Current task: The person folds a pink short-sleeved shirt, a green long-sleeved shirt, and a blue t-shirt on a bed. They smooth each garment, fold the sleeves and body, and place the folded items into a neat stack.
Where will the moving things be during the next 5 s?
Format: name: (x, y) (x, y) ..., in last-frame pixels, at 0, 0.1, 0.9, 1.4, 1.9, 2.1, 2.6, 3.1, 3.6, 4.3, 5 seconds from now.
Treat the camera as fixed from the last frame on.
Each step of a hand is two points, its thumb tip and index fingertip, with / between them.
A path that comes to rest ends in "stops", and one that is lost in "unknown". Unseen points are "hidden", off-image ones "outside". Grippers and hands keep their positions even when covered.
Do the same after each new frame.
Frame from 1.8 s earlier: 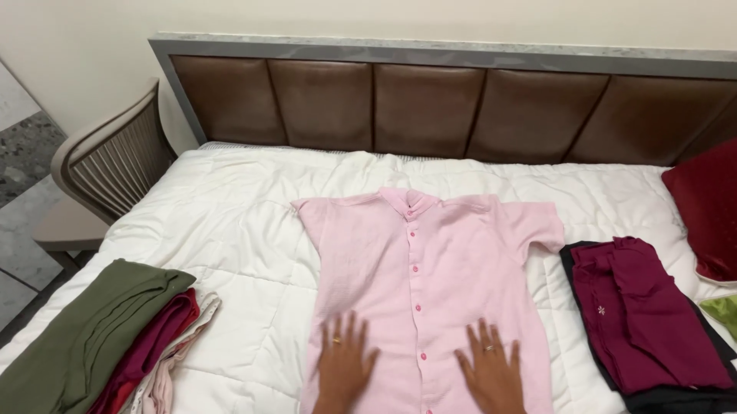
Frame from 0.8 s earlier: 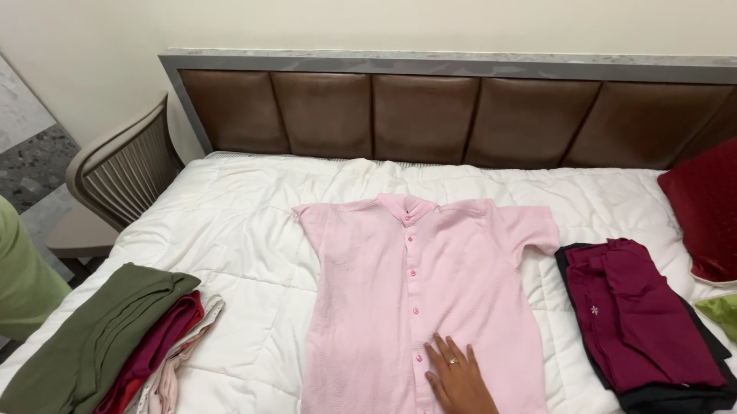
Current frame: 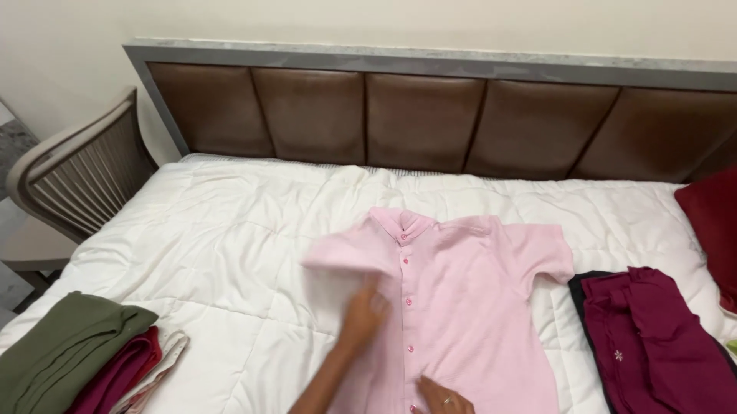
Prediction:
pink short-sleeved shirt: (438, 316) (459, 313) (461, 320) (417, 320) (412, 326) (412, 330) (411, 339) (404, 332) (408, 330) (450, 339) (440, 342)
left hand: (383, 307)/(382, 294) (417, 354)/(425, 333) (403, 290)/(403, 282) (232, 299)/(235, 315) (310, 340)/(319, 347) (288, 347)/(300, 354) (270, 381)/(254, 389) (276, 324)/(287, 309) (256, 254)/(251, 224) (389, 349)/(389, 313) (327, 361)/(332, 351)
right hand: (417, 399)/(419, 381) (428, 388)/(432, 368) (436, 380)/(428, 376) (452, 378)/(453, 365) (483, 378)/(502, 351) (533, 380)/(550, 357) (559, 399)/(571, 373) (450, 396)/(463, 365) (450, 398)/(463, 370) (458, 382)/(462, 359) (439, 361)/(432, 343)

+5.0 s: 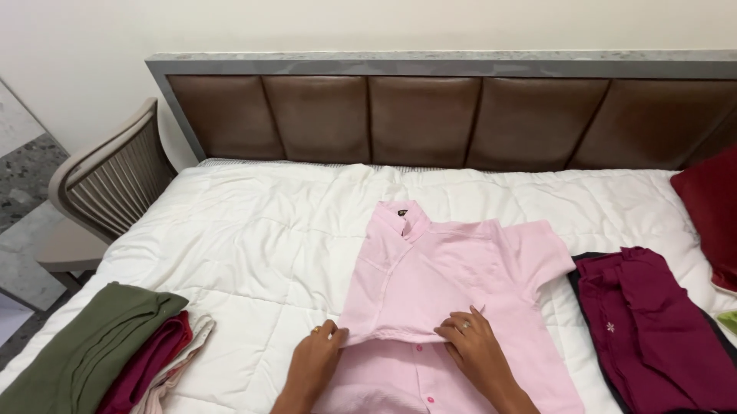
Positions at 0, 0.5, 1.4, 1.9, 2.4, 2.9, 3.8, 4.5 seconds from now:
pink short-sleeved shirt: (443, 322) (445, 326) (450, 329) (452, 329) (453, 328) (447, 321) (448, 300) (425, 320)
left hand: (339, 348)/(343, 338) (327, 379)/(327, 361) (344, 406)/(331, 397) outside/(352, 413) outside (416, 403)/(411, 368) (443, 341)/(431, 309) (395, 341)/(395, 335)
right hand: (444, 345)/(437, 329) (448, 388)/(445, 373) (445, 394)/(439, 375) (444, 393)/(440, 378) (441, 397)/(437, 379) (484, 345)/(484, 326) (551, 254)/(557, 255) (436, 398)/(429, 386)

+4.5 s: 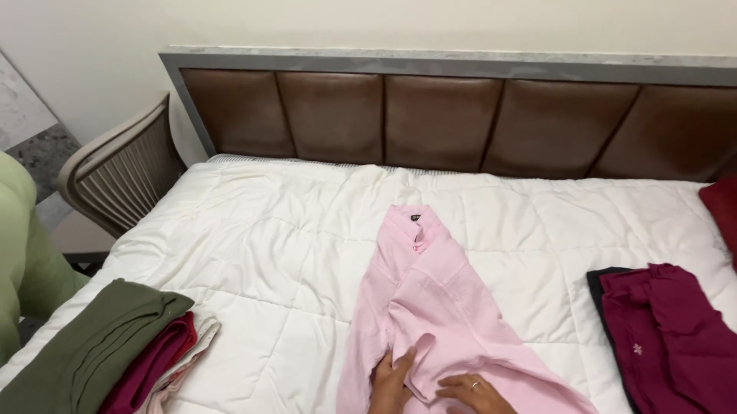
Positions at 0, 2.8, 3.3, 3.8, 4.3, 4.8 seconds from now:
pink short-sleeved shirt: (438, 328) hidden hidden (446, 387) (441, 353) (439, 361)

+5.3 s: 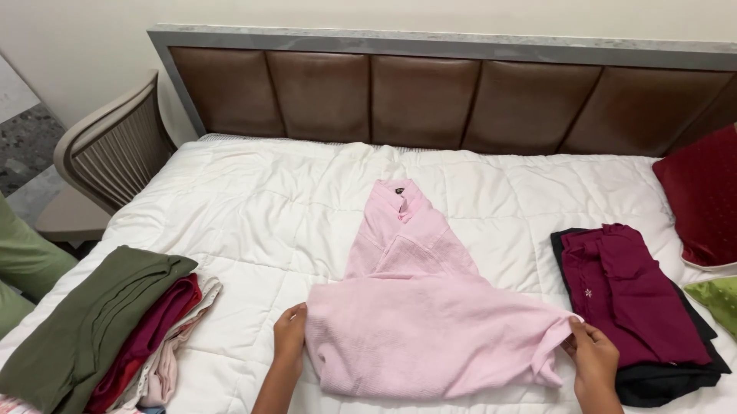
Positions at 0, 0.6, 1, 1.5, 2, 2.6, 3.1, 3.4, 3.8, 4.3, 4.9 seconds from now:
pink short-sleeved shirt: (421, 313) (426, 310) (423, 298) (426, 315) (422, 317) (414, 322) (415, 325) (420, 339) (419, 362) (414, 332) (415, 337)
left hand: (305, 306)/(310, 308) (340, 346)/(328, 352) (317, 308)/(310, 301) (328, 335)/(334, 330) (301, 383)/(291, 364) (283, 370)/(266, 382) (295, 377)/(271, 378) (263, 393)/(236, 408) (273, 345)/(251, 371) (316, 313)/(293, 321) (317, 331)/(296, 341)
right hand: (571, 320)/(567, 322) (534, 373)/(540, 357) (557, 335)/(555, 351) (535, 405)/(530, 386) (570, 363)/(583, 354) (557, 366)/(564, 372) (550, 385)/(573, 376) (617, 396)/(619, 372) (629, 374)/(611, 346) (521, 313)/(538, 304) (502, 333)/(520, 311)

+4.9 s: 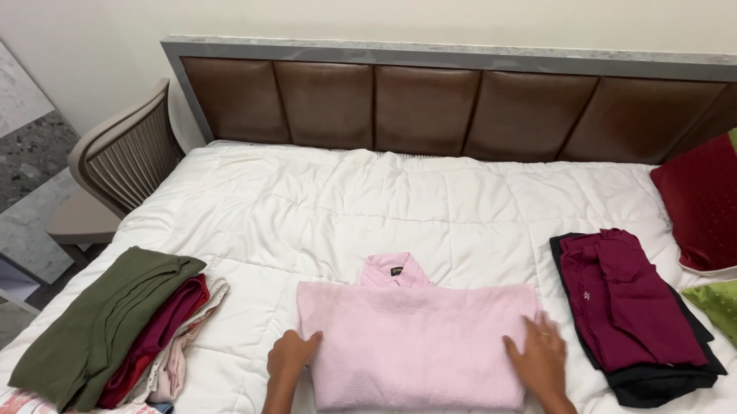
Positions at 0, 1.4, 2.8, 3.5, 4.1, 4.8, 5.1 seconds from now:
pink short-sleeved shirt: (417, 342) (417, 353) (406, 370) (414, 310) stops
left hand: (321, 335)/(301, 346) (307, 344)/(280, 353) (340, 406)/(348, 387) (387, 331)/(385, 303) (309, 297)/(296, 309) (371, 324)/(361, 306) (365, 345)/(384, 315)
right hand: (502, 338)/(519, 316) (530, 354)/(555, 346) outside/(521, 400) (430, 331)/(428, 304) (518, 324)/(548, 317) (445, 351)/(450, 324) (466, 346)/(444, 320)

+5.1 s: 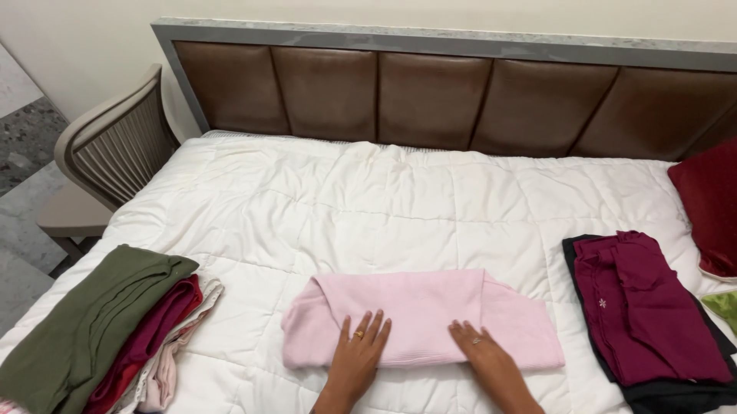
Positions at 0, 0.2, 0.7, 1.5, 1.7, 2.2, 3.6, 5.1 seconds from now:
pink short-sleeved shirt: (417, 321) (428, 332) (423, 333) (446, 264) (448, 190) (417, 310) (415, 326) (415, 326)
left hand: (367, 351)/(387, 321) (402, 384)/(405, 337) (430, 305)/(413, 286) (418, 214)/(418, 212) (415, 166)/(409, 159) (394, 340)/(382, 348) (417, 343)/(401, 316) (414, 333)/(412, 323)
right hand: (473, 354)/(451, 327) (499, 378)/(468, 344) (424, 399)/(427, 388) (504, 242)/(494, 237) (502, 196)/(493, 187) (462, 366)/(458, 349) (417, 343)/(416, 322) (417, 330)/(418, 322)

